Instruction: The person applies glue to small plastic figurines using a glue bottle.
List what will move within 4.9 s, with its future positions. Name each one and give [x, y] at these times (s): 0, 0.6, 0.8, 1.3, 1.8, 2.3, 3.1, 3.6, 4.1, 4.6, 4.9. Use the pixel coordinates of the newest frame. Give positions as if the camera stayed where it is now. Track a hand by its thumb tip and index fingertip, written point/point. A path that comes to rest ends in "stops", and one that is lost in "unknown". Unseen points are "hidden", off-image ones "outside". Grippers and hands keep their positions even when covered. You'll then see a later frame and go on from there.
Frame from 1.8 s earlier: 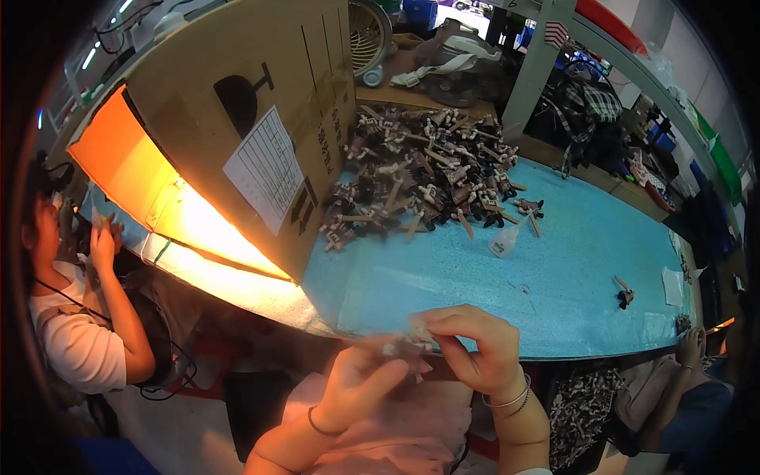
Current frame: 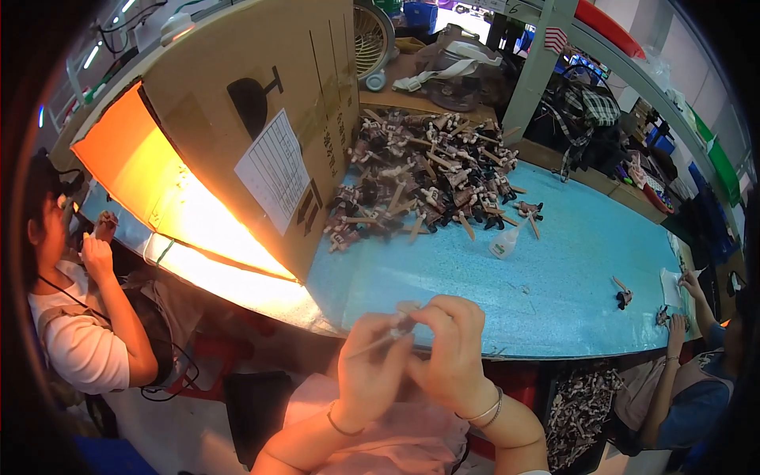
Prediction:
translucent glue bottle: [503, 243] [503, 243] [503, 243] [503, 243] [503, 243] [503, 243] [507, 242] [495, 295] [537, 390] [521, 394] [515, 393]
brown plastic figurine with sword: [401, 331] [449, 346] [451, 346] [450, 346] [456, 343] [447, 342] [612, 284] stops
brown plastic figurine with sword: hidden hidden hidden hidden hidden hidden [369, 220] [372, 268] [400, 327] stops
left hand: [404, 340]/[396, 319] [420, 340]/[430, 322] [430, 359]/[424, 322] [451, 391]/[427, 317] [450, 386]/[399, 311] [435, 368]/[402, 312] [382, 242]/[381, 220] [374, 282]/[363, 259] [392, 335]/[379, 331] [387, 335]/[379, 337] [386, 336]/[376, 339]
right hand: [411, 340]/[418, 309] [441, 393]/[447, 318] [433, 391]/[443, 320] [421, 378]/[436, 313] [444, 370]/[432, 316] [452, 376]/[461, 334] [505, 256]/[523, 235] [488, 308]/[502, 291] [512, 421]/[550, 368] [476, 416]/[522, 376] [468, 417]/[517, 375]

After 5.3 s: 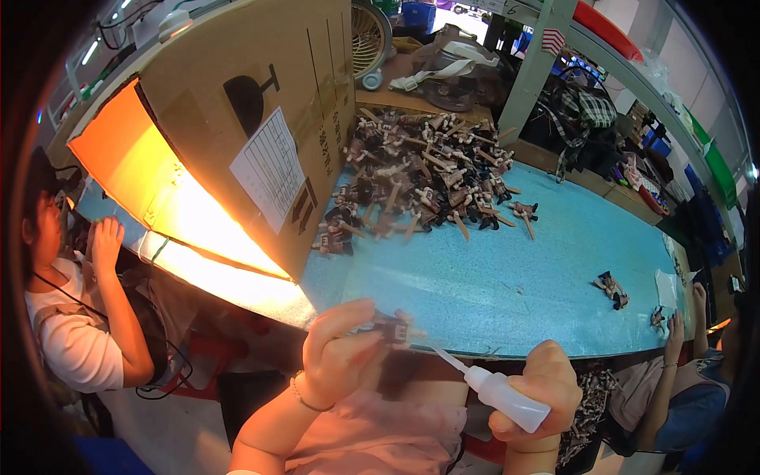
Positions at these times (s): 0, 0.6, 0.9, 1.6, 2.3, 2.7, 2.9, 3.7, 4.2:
translucent glue bottle: [507, 399] [510, 408] [508, 403] [510, 407] [515, 392] [517, 393] [517, 393] [500, 232] hidden
brown plastic figurine with sword: [393, 329] [390, 327] [391, 327] [391, 328] [392, 328] [394, 330] [393, 330] [300, 329] [231, 330]
right hand: [461, 421]/[510, 380] [467, 455]/[511, 393] [462, 425]/[504, 385] [466, 454]/[504, 394] [469, 419]/[517, 373] [471, 416]/[522, 373] [468, 418]/[518, 372] [489, 244]/[502, 232] [426, 294]/[439, 278]

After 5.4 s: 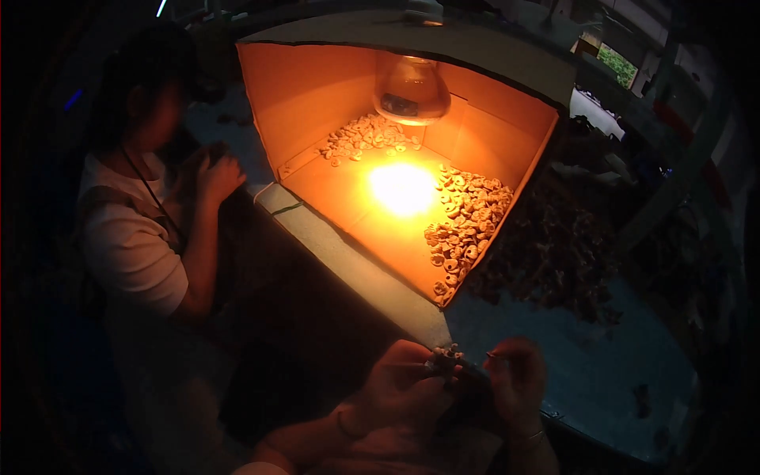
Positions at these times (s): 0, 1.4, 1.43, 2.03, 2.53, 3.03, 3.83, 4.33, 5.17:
brown plastic figurine with sword: [443, 362] [510, 388] [511, 387] [508, 378] [551, 392] [546, 402] [528, 427] [531, 413] [616, 394]
small beige plastic collar piece: [489, 355] [510, 375] [511, 374] [510, 364] [545, 376] [544, 388] hidden hidden hidden
left hand: [434, 381]/[434, 358] [486, 395]/[493, 376] [488, 394]/[495, 376] [497, 391]/[497, 373] [533, 401]/[548, 364] [535, 432]/[546, 379] [512, 465]/[532, 411] [520, 451]/[535, 383] [501, 340]/[509, 306]
right hand: [489, 359]/[492, 350] [517, 397]/[529, 388] [514, 397]/[529, 385] [499, 396]/[526, 370] [529, 425]/[548, 374] [522, 430]/[546, 382] [500, 444]/[551, 412] [499, 435]/[531, 389] [603, 391]/[623, 388]

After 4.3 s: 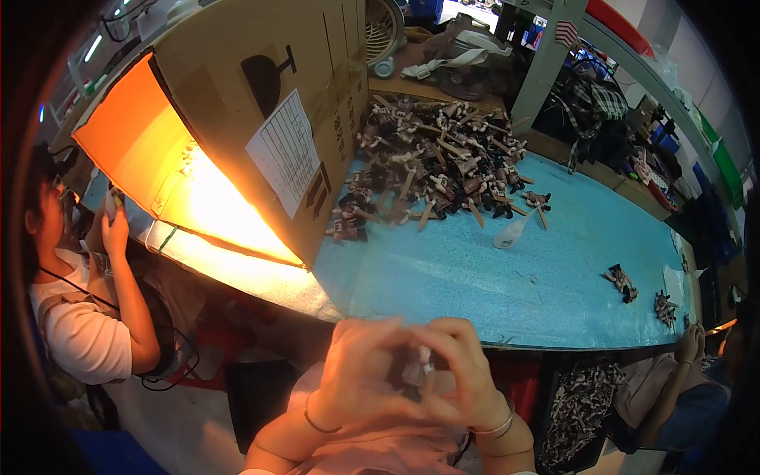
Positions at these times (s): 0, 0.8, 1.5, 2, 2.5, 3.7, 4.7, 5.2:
translucent glue bottle: [508, 235] [508, 235] [519, 233] [537, 236] [524, 291] [553, 376] [546, 374] [545, 376]
brown plastic figurine with sword: [418, 368] [582, 291] [610, 278] stops
brown plastic figurine with sword: [348, 228] [348, 228] [392, 277] [408, 286] [410, 272] [409, 329] stops
left hand: [425, 416]/[405, 330] [389, 278]/[377, 239] [369, 286]/[372, 267] [367, 250]/[374, 235] [412, 282]/[411, 267] [400, 333]/[382, 326] [402, 335]/[379, 328] [397, 332]/[376, 326]
right hand: [411, 395]/[412, 335] [565, 291]/[589, 280] [502, 249]/[513, 217] [516, 238]/[520, 226] [517, 291]/[503, 271] [549, 419]/[562, 363] [525, 407]/[548, 356] [547, 421]/[549, 368]

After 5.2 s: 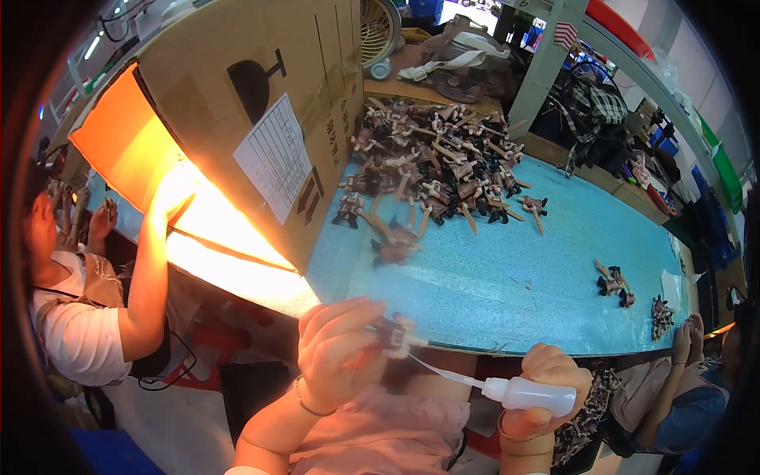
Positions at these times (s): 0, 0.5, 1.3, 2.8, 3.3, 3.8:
translucent glue bottle: [530, 394] [531, 390] [534, 381] [535, 368] [491, 239] hidden
brown plastic figurine with sword: [394, 336] [392, 336] [385, 338] [380, 330] [328, 332] [246, 338]
left hand: [387, 339]/[365, 335] [388, 343]/[364, 328] [389, 350]/[362, 332] [384, 345]/[356, 327] [331, 344]/[303, 334] [253, 342]/[230, 339]
right hand: [535, 434]/[540, 378] [535, 426]/[541, 372] [547, 407]/[543, 366] [546, 386]/[542, 350] [481, 247]/[491, 236] [363, 310]/[354, 296]

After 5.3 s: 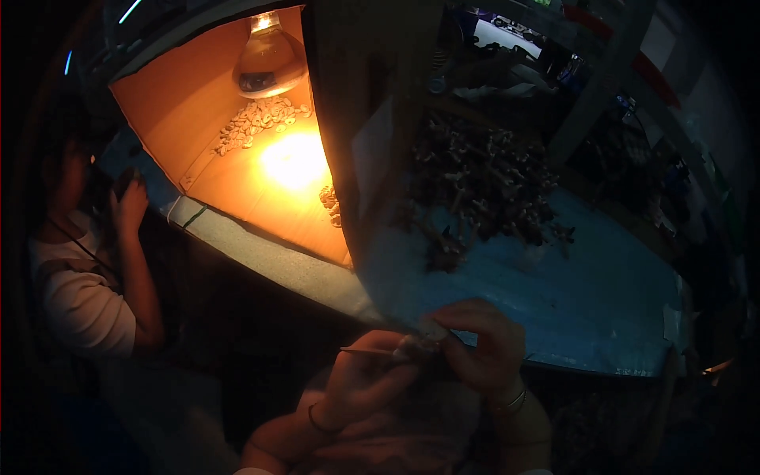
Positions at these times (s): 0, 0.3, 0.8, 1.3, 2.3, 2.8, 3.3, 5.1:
brown plastic figurine with sword: [410, 349] [435, 357] [454, 359] [448, 356] [436, 336] [418, 324] [460, 350] [438, 392]
small beige plastic collar piece: [432, 330] [454, 342] [464, 347] [456, 345] [439, 320] [421, 305] [456, 331] hidden
left hand: [408, 372]/[410, 342] [427, 382]/[431, 351] [441, 387]/[448, 357] [434, 383]/[444, 356] [423, 343]/[423, 324] [419, 336]/[410, 323] [426, 336]/[441, 318] [437, 412]/[437, 377]
right hand: [435, 334]/[443, 313] [460, 348]/[466, 331] [475, 342]/[477, 339] [471, 344]/[472, 340] [455, 339]/[461, 327] [430, 353]/[440, 312] [449, 388]/[463, 320] [428, 403]/[454, 373]

